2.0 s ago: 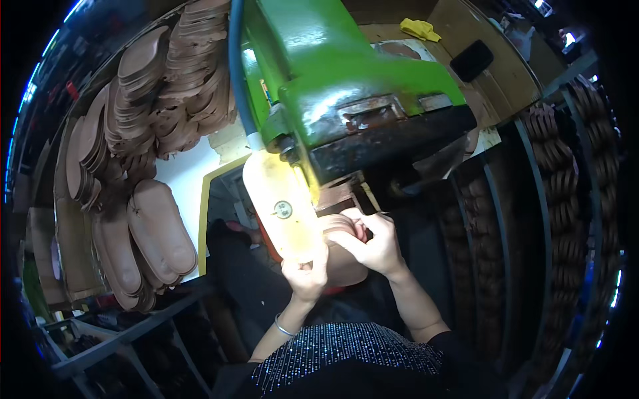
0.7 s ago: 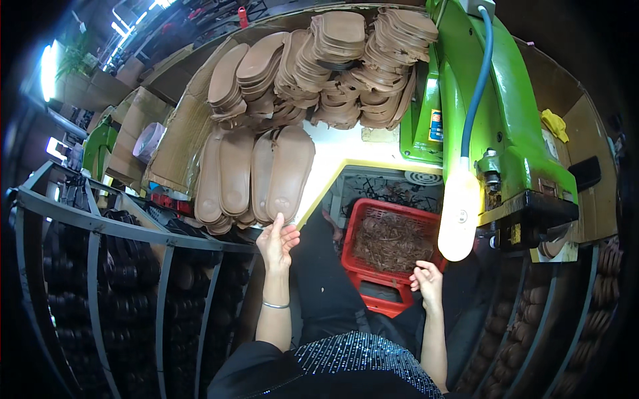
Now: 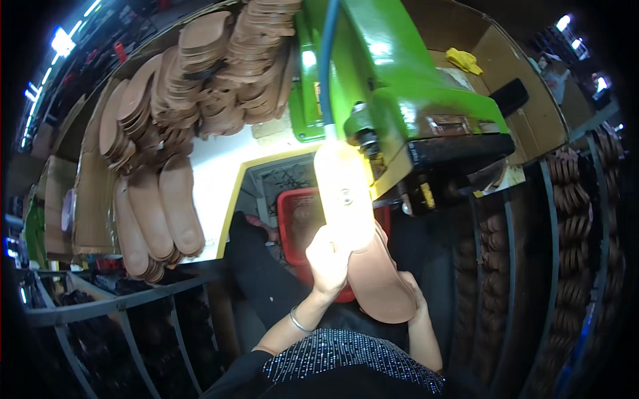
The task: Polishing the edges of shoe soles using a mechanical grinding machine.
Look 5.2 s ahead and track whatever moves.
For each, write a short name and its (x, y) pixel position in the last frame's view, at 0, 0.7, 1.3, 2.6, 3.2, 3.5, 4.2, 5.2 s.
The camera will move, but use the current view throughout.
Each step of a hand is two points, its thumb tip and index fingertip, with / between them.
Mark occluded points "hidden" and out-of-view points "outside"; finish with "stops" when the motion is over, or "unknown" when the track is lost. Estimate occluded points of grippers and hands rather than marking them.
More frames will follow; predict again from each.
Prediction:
bunch of brown shoe soles: (377, 276) (420, 228) (338, 222) (366, 238) (352, 247) (346, 253) (350, 248) (405, 252)
left hand: (351, 237)/(344, 224) (355, 232)/(347, 215) (298, 241)/(286, 226) (338, 269)/(331, 256) (319, 259)/(301, 250) (318, 262)/(308, 253) (323, 237)/(314, 229) (362, 236)/(359, 224)
right hand: (392, 287)/(379, 272) (465, 235)/(466, 217) (426, 218)/(427, 205) (382, 222)/(390, 209) (380, 224)/(386, 198) (355, 232)/(358, 215) (384, 221)/(390, 202) (422, 306)/(421, 295)

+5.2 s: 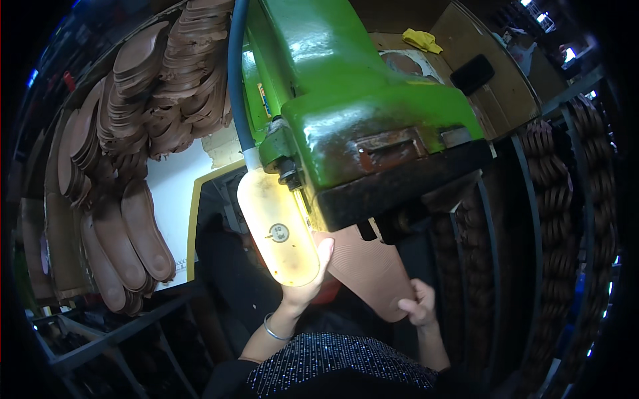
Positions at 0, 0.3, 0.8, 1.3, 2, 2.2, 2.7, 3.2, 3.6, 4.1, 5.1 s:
bunch of brown shoe soles: (367, 269) (363, 254) (325, 247) (360, 250) (346, 242) (338, 246) (320, 251) (301, 283) (334, 251) (361, 260) (383, 243)
left hand: (326, 242)/(321, 230) (314, 253)/(300, 232) (264, 255)/(254, 248) (303, 247)/(298, 234) (296, 242)/(286, 232) (289, 239)/(280, 228) (294, 254)/(279, 241) (280, 272)/(269, 270) (330, 244)/(326, 229) (321, 255)/(315, 241) (326, 248)/(320, 232)
right hand: (402, 301)/(400, 289) (426, 249)/(424, 233) (384, 221)/(387, 208) (428, 207)/(423, 199) (392, 213)/(393, 202) (391, 211)/(393, 211) (351, 234)/(352, 214) (318, 238)/(315, 225) (330, 270)/(334, 245) (390, 264)/(394, 253) (438, 244)/(452, 234)

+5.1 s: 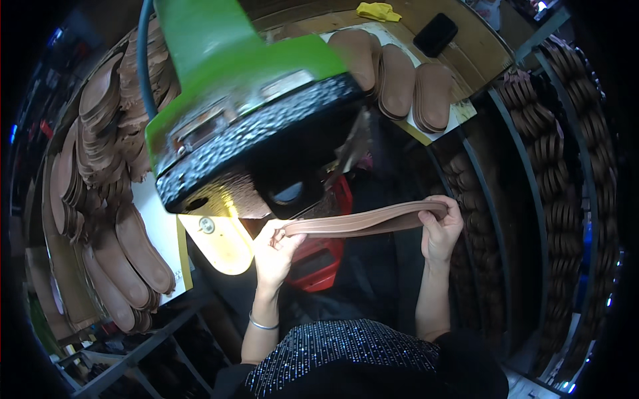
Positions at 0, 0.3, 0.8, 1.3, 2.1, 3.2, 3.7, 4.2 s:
bunch of brown shoe soles: (361, 221) (407, 143) (404, 84) (404, 84) hidden hidden hidden hidden
bunch of brown shoe soles: (143, 249) (143, 249) (143, 249) (142, 252) (295, 257) (334, 233) (285, 261) (295, 242)
left hand: (305, 237)/(296, 222) (365, 196)/(359, 189) (349, 208)/(349, 200) (168, 283)/(152, 293) (269, 277)/(234, 241) (298, 247)/(287, 228) (242, 285)/(238, 273) (271, 269)/(262, 258)
right hand: (418, 213)/(431, 200) (434, 192)/(444, 168) (406, 186)/(414, 171) (391, 107)/(410, 95) (340, 261)/(331, 231) (407, 181)/(406, 159) (350, 209)/(348, 181) (332, 203)/(336, 175)

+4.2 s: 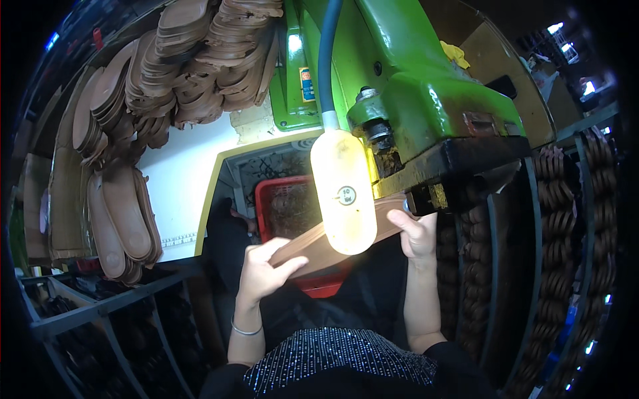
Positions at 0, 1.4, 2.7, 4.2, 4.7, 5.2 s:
bunch of brown shoe soles: (337, 239) (348, 263) (327, 260) (380, 257) (378, 234) (344, 231)
left hand: (305, 259)/(297, 245) (339, 233)/(340, 227) (313, 245)/(307, 235) (341, 240)/(338, 223) (320, 226)/(319, 212) (295, 237)/(285, 219)
right hand: (388, 214)/(400, 189) (368, 229)/(373, 207) (366, 215)/(368, 203) (408, 289)/(409, 277) (447, 191)/(447, 180) (401, 213)/(408, 198)

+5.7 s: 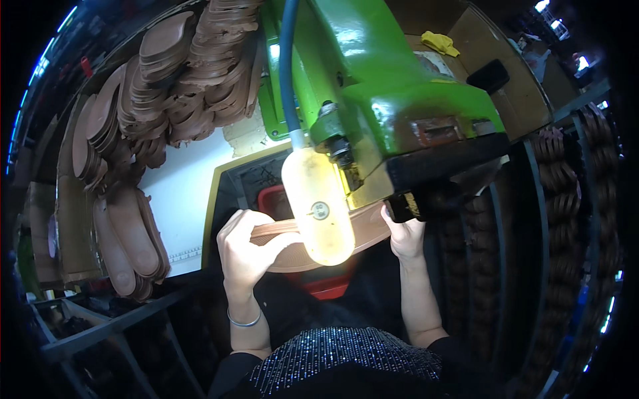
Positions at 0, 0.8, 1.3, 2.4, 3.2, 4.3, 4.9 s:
bunch of brown shoe soles: (324, 239) (352, 237) (300, 263) (301, 264) (344, 260) (341, 266) (331, 240)
left hand: (289, 234)/(272, 224) (302, 225)/(285, 228) (240, 259)/(226, 261) (295, 255)/(267, 254) (338, 255)/(328, 242) (335, 260)/(325, 246) (283, 265)/(281, 255)
right hand: (389, 202)/(392, 187) (423, 182)/(424, 172) (362, 213)/(368, 195) (343, 220)/(346, 207) (367, 215)/(372, 208) (350, 216)/(353, 209) (374, 225)/(374, 210)

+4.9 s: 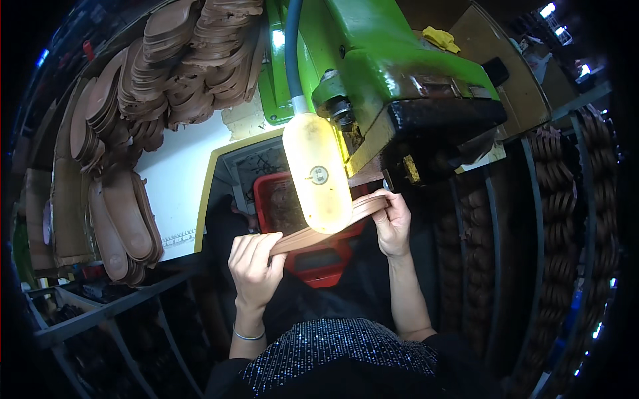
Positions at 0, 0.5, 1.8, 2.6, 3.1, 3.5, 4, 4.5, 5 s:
bunch of brown shoe soles: (327, 225) (323, 236) (490, 132) hidden hidden (480, 153) hidden hidden hidden
bunch of brown shoe soles: (127, 212) (127, 212) (127, 212) (127, 212) (131, 216) (280, 254) (362, 248) (384, 247) (368, 220)
left hand: (278, 248)/(277, 236) (302, 238)/(304, 224) (294, 319)/(278, 319) (256, 285)/(253, 299) (132, 254)/(123, 257) (247, 245)/(235, 230) (366, 218)/(362, 209) (360, 217)/(359, 210) (321, 223)/(318, 206)
right hand: (371, 210)/(372, 195) (377, 198)/(371, 183) (500, 174)/(509, 166) (394, 199)/(396, 195) outside (373, 384)/(380, 383) (364, 285)/(361, 268) (409, 284)/(409, 255) (437, 208)/(436, 190)

